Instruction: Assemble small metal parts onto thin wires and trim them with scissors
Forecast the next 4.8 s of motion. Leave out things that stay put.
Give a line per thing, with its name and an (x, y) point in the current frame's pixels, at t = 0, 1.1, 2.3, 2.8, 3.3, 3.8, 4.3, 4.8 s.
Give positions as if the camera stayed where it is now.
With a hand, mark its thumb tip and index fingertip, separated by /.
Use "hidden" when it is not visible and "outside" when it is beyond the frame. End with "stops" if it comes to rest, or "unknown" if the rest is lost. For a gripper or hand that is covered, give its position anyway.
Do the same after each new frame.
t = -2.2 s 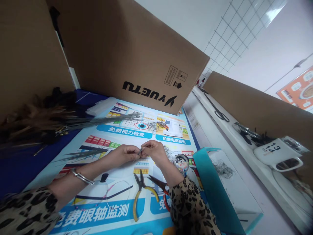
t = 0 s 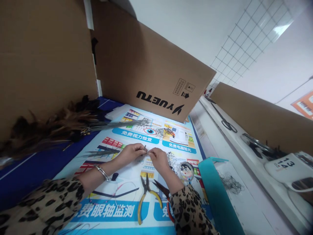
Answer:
bundle of thin grey wires: (145, 149) (79, 146) (61, 202) (52, 200) (43, 198) (32, 196) (20, 196) (25, 198)
left hand: (146, 152)/(144, 154) (83, 152)/(86, 151) (56, 212)/(63, 214) unknown
right hand: (150, 153)/(148, 153) (114, 153)/(113, 156) (110, 219)/(120, 213) outside/(96, 224) outside/(79, 222) (63, 231)/(67, 225) outside/(92, 224) (96, 221)/(83, 213)

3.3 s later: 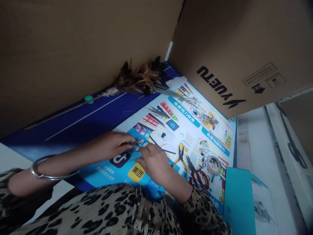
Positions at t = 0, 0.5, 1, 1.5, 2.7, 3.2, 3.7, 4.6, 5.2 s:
bundle of thin grey wires: (132, 127) (129, 123) (125, 119) (126, 122) (113, 112) (130, 123) (179, 124) (180, 130) (181, 132)
few loose thin wires: (134, 154) (134, 154) (134, 154) (134, 154) hidden (153, 142) (191, 140) hidden hidden
right hand: (137, 161)/(141, 152) (136, 152)/(137, 150) (150, 168)/(148, 159) (149, 159)/(144, 149) (132, 149)/(130, 147) (155, 147)/(153, 144) (189, 140)/(188, 137) (181, 135)/(179, 133) (180, 136)/(181, 133)

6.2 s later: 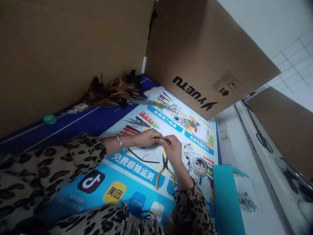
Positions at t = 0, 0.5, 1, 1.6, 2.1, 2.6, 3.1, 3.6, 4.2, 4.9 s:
bundle of thin grey wires: (162, 138) (161, 127) (160, 122) (160, 125) (158, 128) (159, 138) (160, 137) (158, 136) (160, 139) (160, 139)
left hand: (163, 141)/(159, 144) (161, 130)/(161, 133) (160, 126)/(161, 129) (160, 128)/(161, 130) (161, 133)/(159, 135) (161, 140)/(156, 143) (162, 140)/(160, 141) (160, 140)/(160, 140) (160, 143)/(158, 146) (161, 144)/(164, 141)
right hand: (161, 139)/(161, 140) (125, 166)/(131, 166) (133, 170)/(130, 170) (137, 167)/(137, 165) (166, 142)/(169, 143) (160, 145)/(159, 145) (160, 144)/(158, 143) (175, 142)/(180, 136) (160, 142)/(160, 136) (163, 139)/(163, 139)

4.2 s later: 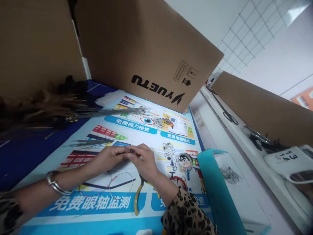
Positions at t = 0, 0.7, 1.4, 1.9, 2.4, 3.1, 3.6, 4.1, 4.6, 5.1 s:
left hand: (130, 154)/(129, 159) (131, 155)/(136, 150) (131, 154)/(136, 151) (131, 155)/(129, 160) (129, 155)/(122, 162) (132, 157)/(129, 165) stops
right hand: (127, 154)/(126, 147) (131, 149)/(131, 149) (134, 148)/(134, 149) (129, 152)/(129, 153) (127, 154)/(127, 154) (131, 151)/(135, 154) (134, 149)/(136, 153) (135, 149)/(137, 153) (134, 149)/(137, 153) (134, 149)/(137, 150)

